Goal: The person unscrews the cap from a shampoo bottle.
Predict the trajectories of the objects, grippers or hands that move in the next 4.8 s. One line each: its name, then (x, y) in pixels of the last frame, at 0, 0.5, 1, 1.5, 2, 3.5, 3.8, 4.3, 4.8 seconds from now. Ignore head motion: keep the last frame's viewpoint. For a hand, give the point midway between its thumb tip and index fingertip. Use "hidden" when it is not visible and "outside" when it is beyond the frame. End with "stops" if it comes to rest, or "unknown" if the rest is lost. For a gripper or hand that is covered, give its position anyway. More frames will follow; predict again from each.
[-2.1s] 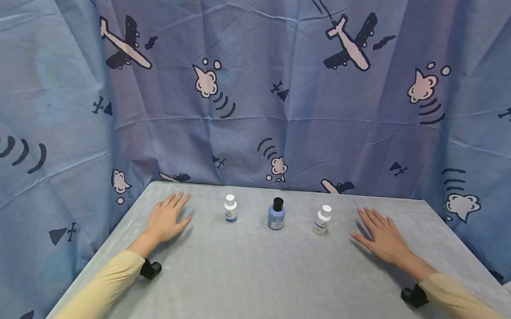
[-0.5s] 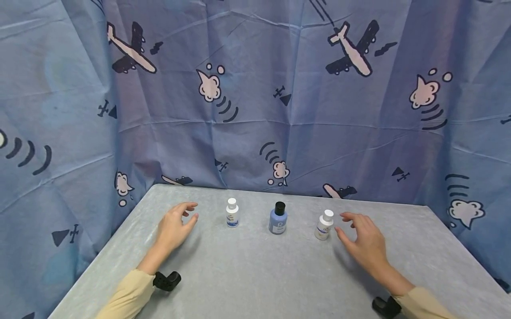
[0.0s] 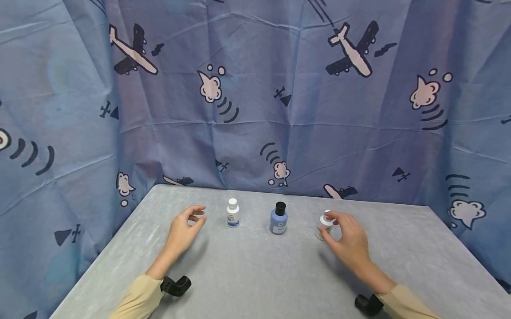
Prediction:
left hand: (215, 211) (220, 210) (225, 210) (228, 208) (234, 210) (242, 210) stops
right hand: (331, 221) (316, 220) (298, 217) (286, 218) (279, 210) (256, 203) (255, 203) stops

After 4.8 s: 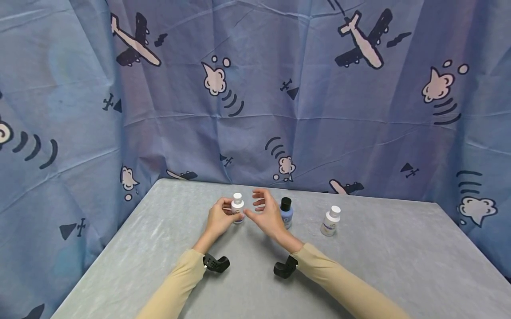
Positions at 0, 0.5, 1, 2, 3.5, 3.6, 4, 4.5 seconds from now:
white screw cap: (237, 197) (240, 197) (244, 199) (246, 201) (243, 202) (244, 201) (247, 202) (250, 202)

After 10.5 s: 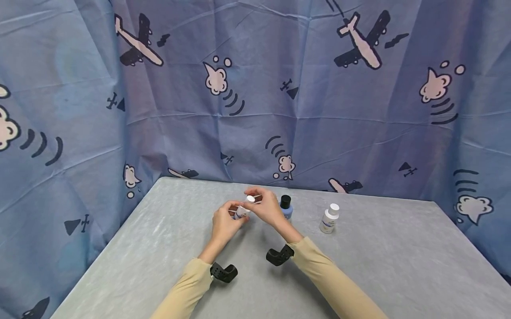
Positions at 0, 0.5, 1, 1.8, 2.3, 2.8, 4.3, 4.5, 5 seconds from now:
white screw cap: (250, 199) (249, 200) (248, 198) (247, 198) (246, 198) (246, 199) (248, 213) stops
left hand: (254, 210) (255, 211) (252, 210) (249, 208) (247, 206) (246, 204) (240, 204) (239, 205) (241, 212)
right hand: (251, 198) (254, 200) (251, 198) (253, 198) (252, 197) (253, 199) (255, 214) stops

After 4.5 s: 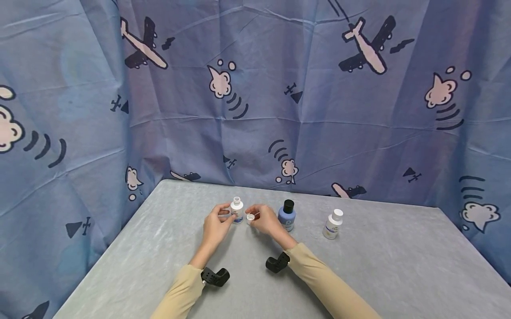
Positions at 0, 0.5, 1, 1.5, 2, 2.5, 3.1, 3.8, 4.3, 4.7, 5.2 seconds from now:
left hand: (241, 209) (243, 216) (257, 225) (272, 226) (284, 223) (290, 217) (295, 216) (298, 216) (298, 217) (297, 213) (294, 213)
right hand: (258, 218) (259, 217) (266, 220) (279, 220) (295, 215) (301, 206) (300, 199) (297, 203) stops

